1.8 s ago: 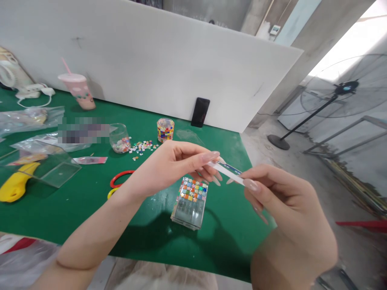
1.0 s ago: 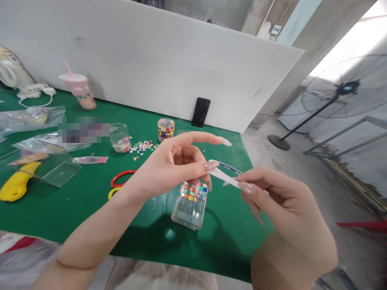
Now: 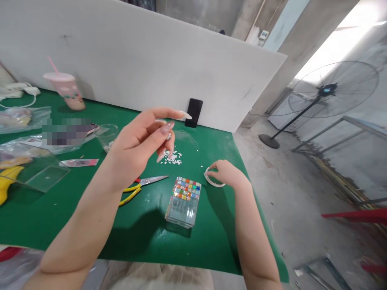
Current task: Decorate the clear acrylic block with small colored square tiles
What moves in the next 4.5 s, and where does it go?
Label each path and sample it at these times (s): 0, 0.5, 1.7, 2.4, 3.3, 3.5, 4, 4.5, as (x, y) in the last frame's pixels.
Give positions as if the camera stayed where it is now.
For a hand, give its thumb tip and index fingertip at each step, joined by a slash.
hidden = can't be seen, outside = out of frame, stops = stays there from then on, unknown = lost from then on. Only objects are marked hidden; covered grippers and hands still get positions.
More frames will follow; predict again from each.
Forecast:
small colored square tile: (169, 129) (209, 164) (209, 175) (219, 176) (204, 181) (203, 181) (207, 187) (208, 187)
left hand: (173, 128)/(184, 117) (210, 161)/(219, 147) (209, 167)/(219, 154) (216, 188)/(206, 196) (196, 183)/(187, 194) (194, 183)/(185, 196) (186, 187)/(180, 205) (186, 189)/(181, 205)
right hand: (206, 172)/(207, 172) (221, 156)/(209, 173) (211, 168)/(208, 187) (219, 160)/(216, 185) (204, 171)/(210, 191) (203, 170)/(209, 191) (208, 175)/(215, 202) (208, 177)/(214, 203)

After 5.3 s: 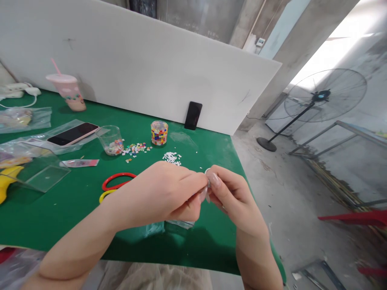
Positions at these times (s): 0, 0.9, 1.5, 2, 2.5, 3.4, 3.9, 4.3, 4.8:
small colored square tile: (209, 184) (225, 187) (204, 165) (195, 194) (188, 197) (188, 198) (188, 198) hidden hidden
white tape backing scrap: (207, 187) (188, 150) (164, 148) (168, 153) (168, 153) (168, 154) (170, 156) hidden hidden
left hand: (187, 185)/(183, 201) (177, 155)/(170, 166) (166, 152)/(162, 151) (169, 157)/(167, 155) (169, 157)/(166, 157) (170, 158)/(167, 158) (171, 158)/(170, 158) (152, 152)/(157, 148) (139, 147)/(137, 144)
right hand: (208, 178)/(209, 197) (224, 171)/(222, 201) (203, 161)/(215, 189) (194, 192)/(198, 209) (192, 195)/(198, 205) (191, 196)/(203, 197) (191, 194)/(202, 193) (192, 194)/(197, 175) (188, 199)/(190, 183)

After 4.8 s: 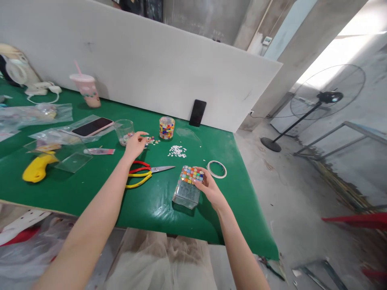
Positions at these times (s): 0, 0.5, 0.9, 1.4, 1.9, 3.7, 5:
white double-sided tape roll: (217, 169) (217, 169) (216, 168) (214, 167) (222, 167) (223, 162) (225, 162)
left hand: (150, 138)/(147, 136) (143, 146)/(139, 143) (150, 147)/(147, 142) (156, 141)/(153, 138) (201, 165)/(190, 176) unknown
right hand: (193, 180)/(194, 169) (208, 170)/(199, 164) (219, 165)/(220, 162) (211, 170)/(216, 168) (223, 162)/(217, 169) (220, 158)/(220, 164) (222, 159)/(223, 164)

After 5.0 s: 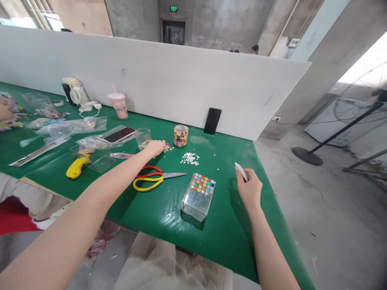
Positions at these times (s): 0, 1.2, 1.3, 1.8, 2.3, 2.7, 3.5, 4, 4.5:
white double-sided tape roll: (242, 172) (242, 172) (242, 172) (243, 172) (243, 171) (240, 147) (226, 144) (226, 152) (221, 159)
small colored square tile: hidden hidden hidden hidden (169, 135) (198, 125) (213, 135) hidden hidden
left hand: (165, 150)/(163, 146) (165, 151)/(165, 146) (165, 151)/(165, 146) (167, 154)/(167, 149) (175, 139)/(173, 139) (198, 124)/(195, 128) (218, 139)/(212, 133) (217, 158)/(207, 142) (218, 149)/(207, 148)
right hand: (237, 169)/(238, 175) (237, 168)/(239, 174) (237, 168)/(239, 175) (238, 168)/(239, 174) (237, 167)/(239, 174) (251, 135)/(241, 147) (240, 140)/(228, 154) stops

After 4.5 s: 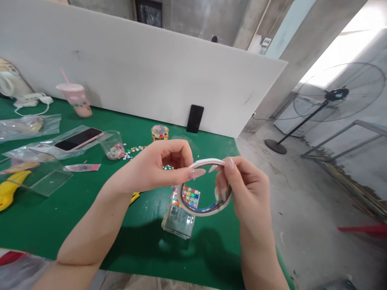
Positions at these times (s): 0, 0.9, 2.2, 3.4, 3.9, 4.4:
white double-sided tape roll: (205, 187) (210, 184) (230, 181) (227, 181) (220, 183) (224, 179)
small colored square tile: hidden hidden (206, 173) (200, 169) (193, 176) hidden
left hand: (201, 172)/(186, 173) (200, 171)/(188, 173) (214, 187)/(211, 178) (204, 172)/(202, 172) (198, 177)/(192, 183) (201, 185)/(192, 174)
right hand: (224, 160)/(216, 175) (239, 162)/(226, 154) (247, 189)/(243, 171) (233, 180)/(225, 173) (223, 177)/(217, 172) (251, 162)/(233, 171)

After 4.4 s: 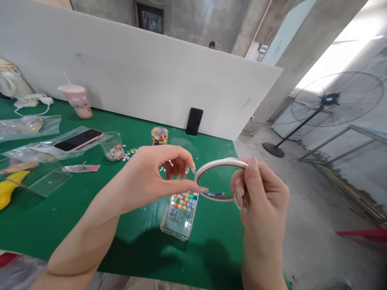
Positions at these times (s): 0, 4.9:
left hand: (200, 185)/(192, 174) (179, 135)/(184, 122)

